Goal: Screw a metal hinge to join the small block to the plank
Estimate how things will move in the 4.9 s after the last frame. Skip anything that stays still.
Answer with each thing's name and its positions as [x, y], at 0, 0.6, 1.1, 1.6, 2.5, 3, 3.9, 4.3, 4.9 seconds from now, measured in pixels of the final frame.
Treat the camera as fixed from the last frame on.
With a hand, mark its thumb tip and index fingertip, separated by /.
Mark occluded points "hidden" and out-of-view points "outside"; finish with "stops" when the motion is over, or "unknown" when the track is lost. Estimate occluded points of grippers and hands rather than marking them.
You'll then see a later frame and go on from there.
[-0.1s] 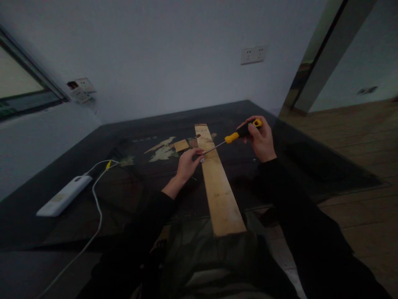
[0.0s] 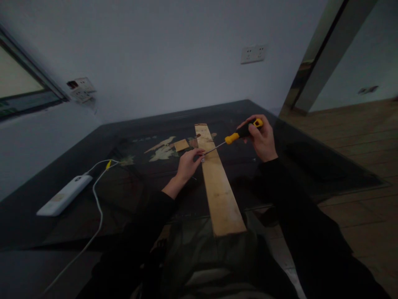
yellow and black screwdriver: [233, 138] [234, 137] [237, 137] [234, 139] [221, 133] [208, 132] [208, 131] [207, 132] [206, 135]
small metal screw: [203, 154] [205, 153] [203, 158] [204, 159] [203, 159] [201, 159] stops
right hand: [249, 124]/[250, 121] [253, 122]/[252, 120] [254, 121]/[253, 120] [250, 123]/[250, 122] [227, 114]/[225, 108] [200, 116]/[204, 110] [197, 110]/[207, 108] [200, 118]/[201, 114] [201, 121]/[203, 118]

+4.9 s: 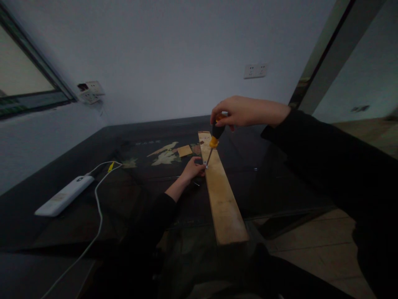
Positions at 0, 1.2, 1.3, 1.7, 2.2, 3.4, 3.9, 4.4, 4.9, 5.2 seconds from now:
right hand: [211, 129]/[212, 126] [212, 125]/[212, 124] [209, 122]/[214, 121] [215, 125]/[211, 123] [211, 127]/[211, 122] [206, 119]/[215, 120] [210, 122]/[212, 122] [215, 131]/[209, 128] [211, 132]/[209, 124] [210, 123]/[212, 123]

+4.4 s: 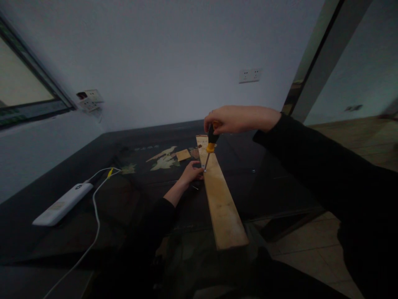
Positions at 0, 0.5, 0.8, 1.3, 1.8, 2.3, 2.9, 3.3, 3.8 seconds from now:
right hand: [210, 135]/[205, 133] [206, 136]/[204, 128] [206, 128]/[207, 128] [213, 133]/[206, 131] [201, 131]/[208, 126] [201, 128]/[211, 125] [204, 127]/[213, 128] [214, 135]/[210, 133] [215, 138]/[208, 134]

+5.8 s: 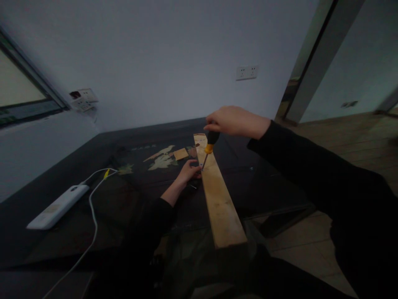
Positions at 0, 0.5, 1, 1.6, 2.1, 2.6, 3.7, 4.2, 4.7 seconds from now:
right hand: [206, 129]/[209, 129] [211, 137]/[206, 134] [209, 140]/[208, 135] [205, 130]/[215, 134] [210, 136]/[209, 134] [214, 137]/[213, 136] [206, 142]/[198, 138] [203, 136]/[203, 129] [199, 124]/[208, 124]

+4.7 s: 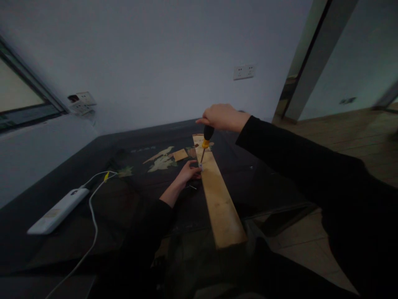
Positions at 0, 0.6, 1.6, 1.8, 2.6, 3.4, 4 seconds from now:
yellow and black screwdriver: [206, 144] [207, 143] [207, 142] [211, 138] [233, 153] [233, 156] [231, 157]
left hand: [202, 169]/[197, 162] [201, 165]/[198, 161] [201, 166]/[197, 161] [201, 166]/[197, 161] [192, 162]/[192, 161] [196, 164]/[198, 166] [195, 163]/[196, 166]
right hand: [197, 124]/[206, 124] [209, 133]/[204, 130] [204, 137]/[203, 133] [210, 129]/[210, 126] [237, 156]/[236, 152] [236, 162]/[234, 153] [232, 162]/[233, 156]

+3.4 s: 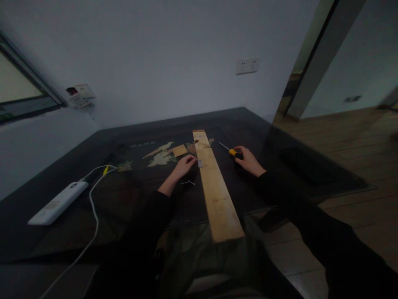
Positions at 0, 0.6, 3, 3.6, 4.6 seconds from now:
small wooden block: [180, 150] [180, 150] hidden [190, 168] [191, 169]
right hand: [236, 159]/[234, 150] [232, 159]/[233, 152] [197, 168]/[195, 162] stops

